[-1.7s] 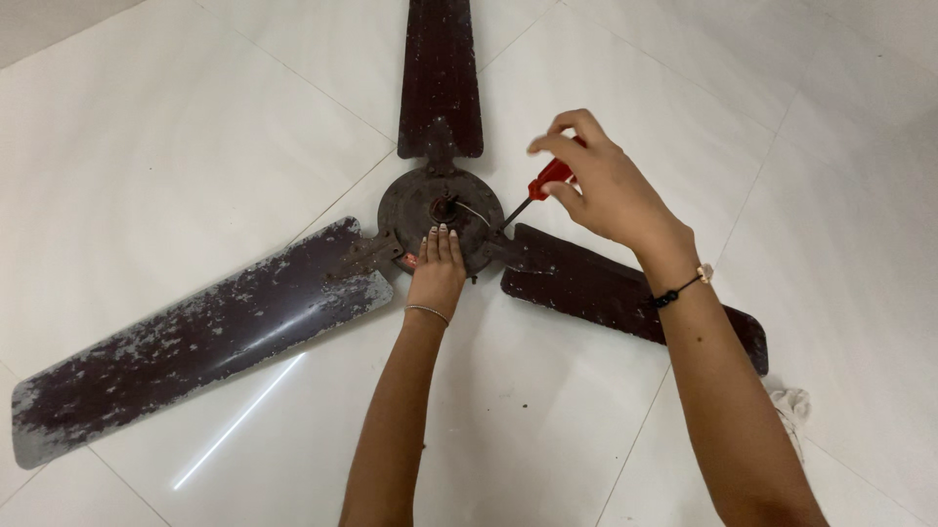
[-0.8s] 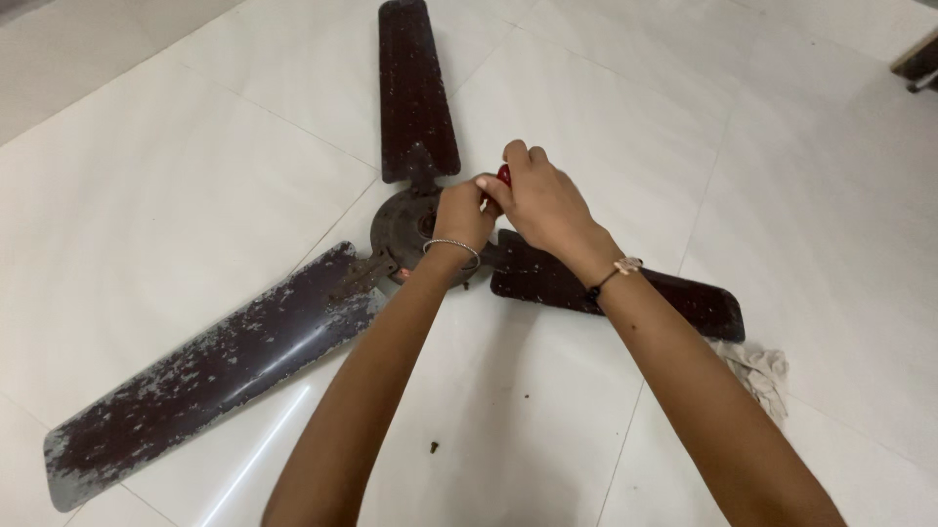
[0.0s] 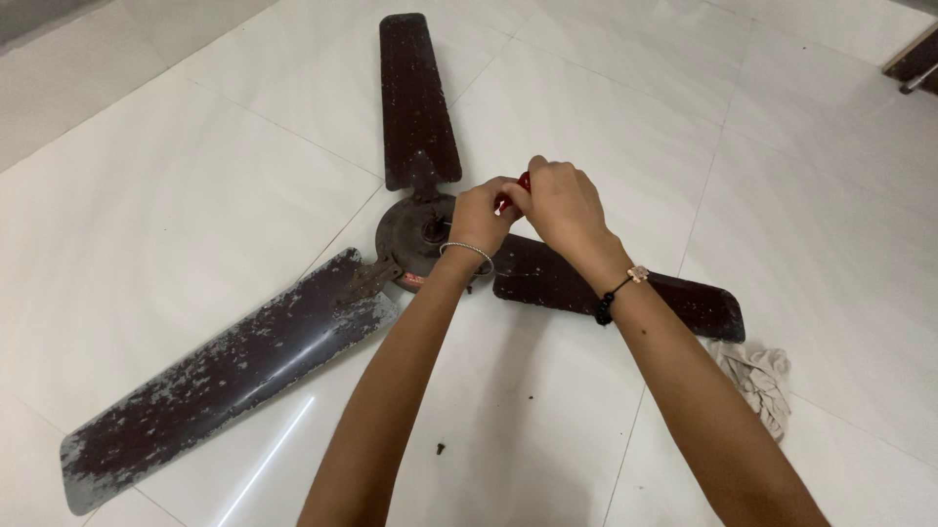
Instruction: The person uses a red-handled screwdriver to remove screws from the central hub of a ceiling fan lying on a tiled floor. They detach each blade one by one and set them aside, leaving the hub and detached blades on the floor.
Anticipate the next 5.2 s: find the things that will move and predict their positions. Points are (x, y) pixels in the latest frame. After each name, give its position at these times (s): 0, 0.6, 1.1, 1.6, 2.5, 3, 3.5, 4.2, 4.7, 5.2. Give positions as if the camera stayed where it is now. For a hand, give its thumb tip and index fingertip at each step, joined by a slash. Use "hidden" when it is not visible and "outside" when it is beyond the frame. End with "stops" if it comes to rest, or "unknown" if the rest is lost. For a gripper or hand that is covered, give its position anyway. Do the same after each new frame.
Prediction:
red-handled screwdriver: (507, 201) (512, 207) (509, 195) (507, 203) (505, 203) (512, 211) (526, 274) (488, 363) stops
dark brown fan blade: (620, 290) (620, 290) (620, 290) (620, 290) (620, 290) (620, 290) (620, 290) (611, 271) (614, 270) (621, 283)
left hand: (517, 206)/(516, 188) (520, 207)/(518, 188) (511, 201)/(507, 189) (517, 200)/(512, 185) (520, 207)/(512, 187) (532, 228)/(521, 210) (494, 284)/(495, 262) (490, 312)/(479, 302) (513, 296)/(512, 297) (521, 320)/(515, 318)
right hand: (514, 194)/(533, 188) (516, 198)/(528, 189) (502, 191)/(517, 179) (517, 193)/(500, 187) (520, 197)/(511, 184) (547, 202)/(531, 198) (560, 245)/(554, 244) (499, 250)/(495, 246) (497, 261)/(494, 257) (507, 268)/(500, 265)

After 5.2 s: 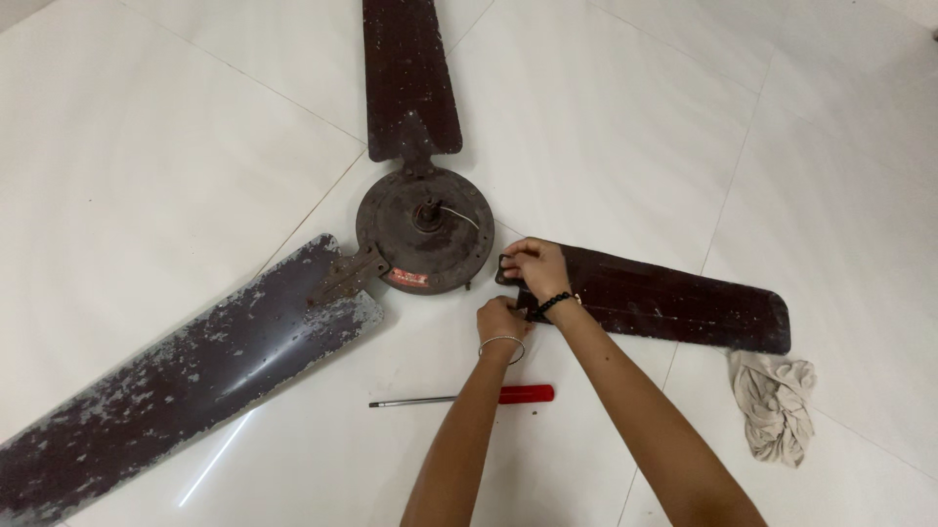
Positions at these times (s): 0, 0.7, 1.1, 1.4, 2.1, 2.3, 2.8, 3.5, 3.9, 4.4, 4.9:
red-handled screwdriver: (495, 395) (495, 395) (495, 395) (495, 395) (495, 395) (495, 395) (495, 395) (495, 395) (506, 406) (521, 320) (503, 275)
round fan motor hub: (425, 230) (425, 230) (425, 230) (425, 230) (425, 230) (425, 230) (453, 227) (428, 224) (436, 221) (414, 231) (409, 251)
dark brown fan blade: (654, 300) (673, 312) stops
fan blade with heavily chipped paint: (191, 381) (191, 381) (191, 381) (191, 381) (209, 378) (210, 380) (166, 392) (151, 397) stops
dark brown fan blade: (409, 73) (409, 73) (409, 73) (409, 73) (409, 73) (409, 73) (410, 70) (651, 272) (634, 399) (621, 400) (621, 400)
left hand: (527, 313)/(521, 310) (461, 468)/(462, 440) (376, 407)/(382, 404) (392, 368)/(394, 351) (388, 312)/(398, 266) (388, 311)/(393, 262) (336, 357)/(360, 289) (436, 299)/(424, 243) (409, 298)/(401, 235) (433, 259)/(425, 209) (507, 249)/(515, 227)
right hand: (515, 257)/(507, 252) (450, 337)/(451, 330) (399, 376)/(397, 372) (402, 314)/(399, 309) (415, 295)/(413, 288) (414, 375)/(410, 365) (511, 246)/(500, 257) (466, 362)/(473, 340) (515, 403)/(512, 389) (563, 319)/(543, 287) (516, 250)/(521, 238)

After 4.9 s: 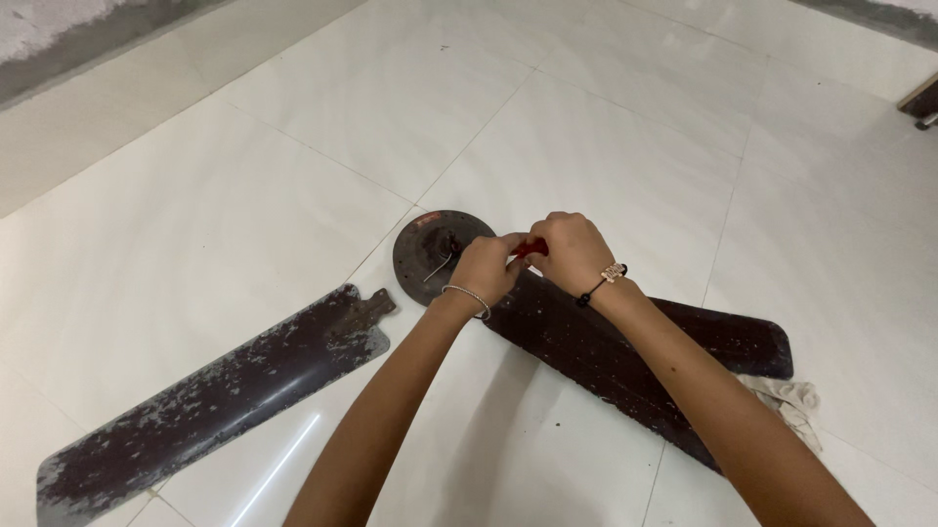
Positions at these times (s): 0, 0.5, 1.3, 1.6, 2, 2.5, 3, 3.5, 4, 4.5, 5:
red-handled screwdriver: (525, 249) (526, 262) (501, 252) (494, 251) (550, 220) (519, 194) (510, 223) (511, 254) (515, 251) (517, 250) (509, 258)
dark brown fan blade: (608, 363) (608, 363) (608, 363) (608, 363) (648, 243) (660, 285) (621, 383) stops
left hand: (523, 259)/(529, 242) (523, 269)/(530, 247) (502, 254)/(499, 246) (494, 266)/(488, 249) (465, 309)/(471, 275) (448, 309)/(467, 278) (509, 234)/(503, 213) (521, 260)/(521, 239) (526, 248)/(522, 233) (528, 247)/(527, 233) (517, 254)/(513, 235)
right hand: (531, 259)/(535, 249) (527, 253)/(534, 248) (499, 251)/(501, 241) (495, 247)/(484, 223) (543, 173)/(545, 205) (494, 196)/(517, 194) (481, 212)/(501, 210) (505, 255)/(516, 235) (529, 246)/(523, 234) (528, 244)/(524, 232) (540, 244)/(520, 252)

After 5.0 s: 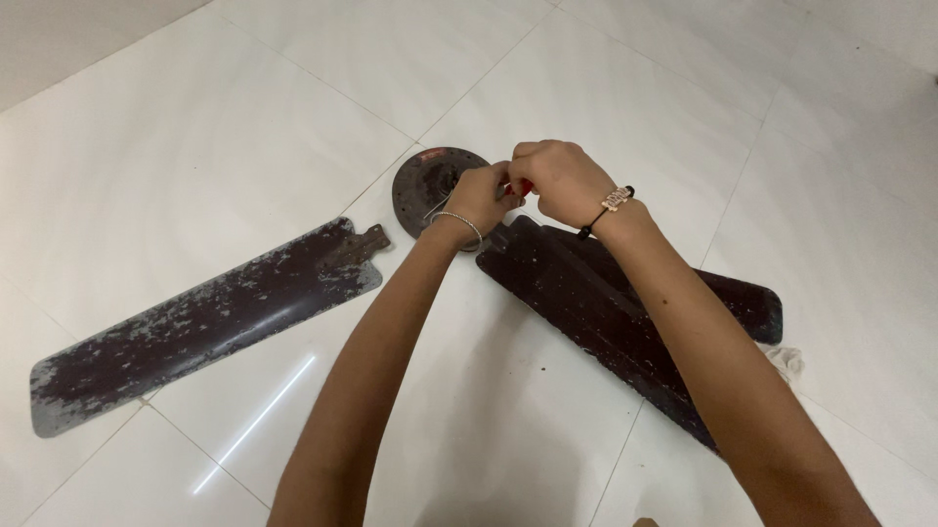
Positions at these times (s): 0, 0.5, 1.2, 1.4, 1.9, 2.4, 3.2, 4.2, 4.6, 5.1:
red-handled screwdriver: (516, 189) (509, 187) (506, 181) (506, 183) (509, 176) (517, 173) (509, 168) (512, 168) (516, 167) (528, 161)
left hand: (523, 200)/(520, 181) (523, 203)/(515, 187) (514, 190)/(514, 176) (523, 197)/(506, 190) (527, 195)/(521, 173) (529, 189)/(519, 171) (526, 187)/(517, 164) (525, 183)/(520, 158) (527, 185)/(524, 161) (544, 174)/(538, 151)
right hand: (546, 188)/(526, 194) (527, 178)/(520, 177) (499, 195)/(501, 170) (523, 183)/(503, 172) (513, 161)/(544, 154) (529, 180)/(507, 178) (522, 166)/(535, 162) (517, 175)/(510, 147) (526, 176)/(545, 166) (562, 160)/(537, 150)

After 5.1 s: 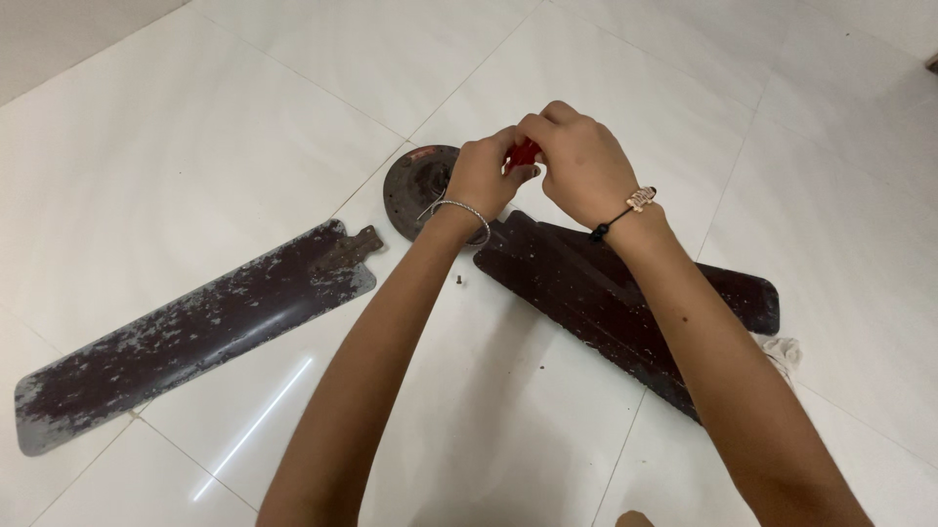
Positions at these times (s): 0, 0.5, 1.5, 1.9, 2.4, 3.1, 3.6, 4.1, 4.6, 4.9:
red-handled screwdriver: (517, 158) (522, 164) (527, 154) (534, 160) (535, 170) (519, 154) (534, 167) (527, 145) (555, 150) (534, 147)
left hand: (534, 172)/(528, 148) (532, 172)/(530, 154) (528, 170)/(526, 139) (535, 173)/(537, 148) (536, 172)/(539, 144) (523, 170)/(523, 150) (534, 184)/(534, 158) (469, 263)/(458, 200) (453, 278)/(457, 212) (455, 286)/(459, 212)
right hand: (552, 157)/(527, 147) (549, 162)/(528, 151) (532, 144)/(545, 137) (563, 157)/(544, 149) (540, 148)/(550, 149) (520, 158)/(539, 143) (559, 161)/(549, 157) (538, 94)/(553, 86) (592, 85)/(592, 105) (541, 91)/(557, 100)

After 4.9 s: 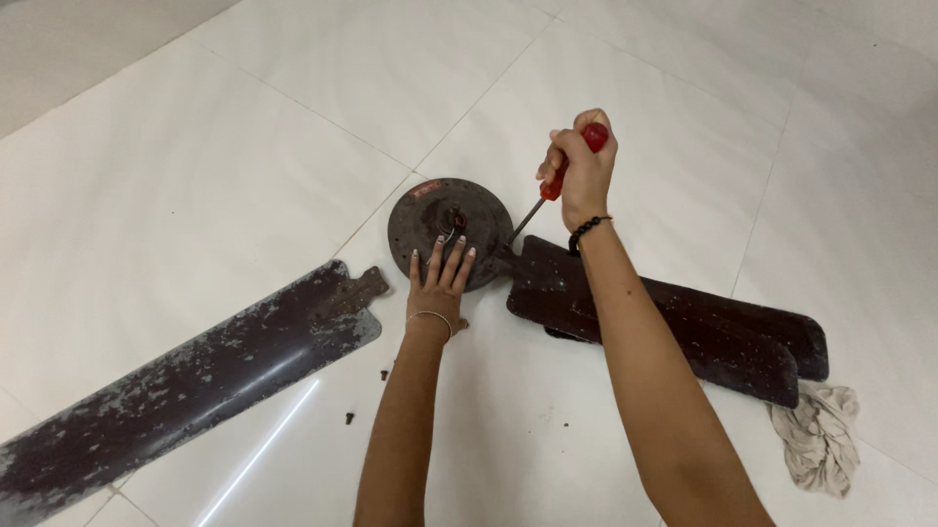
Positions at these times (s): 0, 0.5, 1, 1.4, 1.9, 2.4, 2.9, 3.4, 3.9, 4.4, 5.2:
red-handled screwdriver: (551, 187) (543, 187) (554, 192) (552, 192) (552, 201) (549, 212) (573, 230) (587, 246) (600, 268) (564, 393) (564, 393)
dark brown fan blade: (654, 324) (654, 324) (654, 324) (654, 324) (654, 324) (654, 324) (654, 324) (654, 324) (654, 324) (654, 324) (634, 312)
right hand: (558, 128)/(576, 137) (539, 176)/(543, 150) (577, 151)/(596, 147) (564, 159)/(587, 144) (570, 163)/(595, 172) (567, 188)/(562, 187) (600, 224)/(591, 221) (613, 246)/(615, 244) (601, 282)/(618, 274) (553, 352)/(554, 335) (501, 246)/(505, 245)

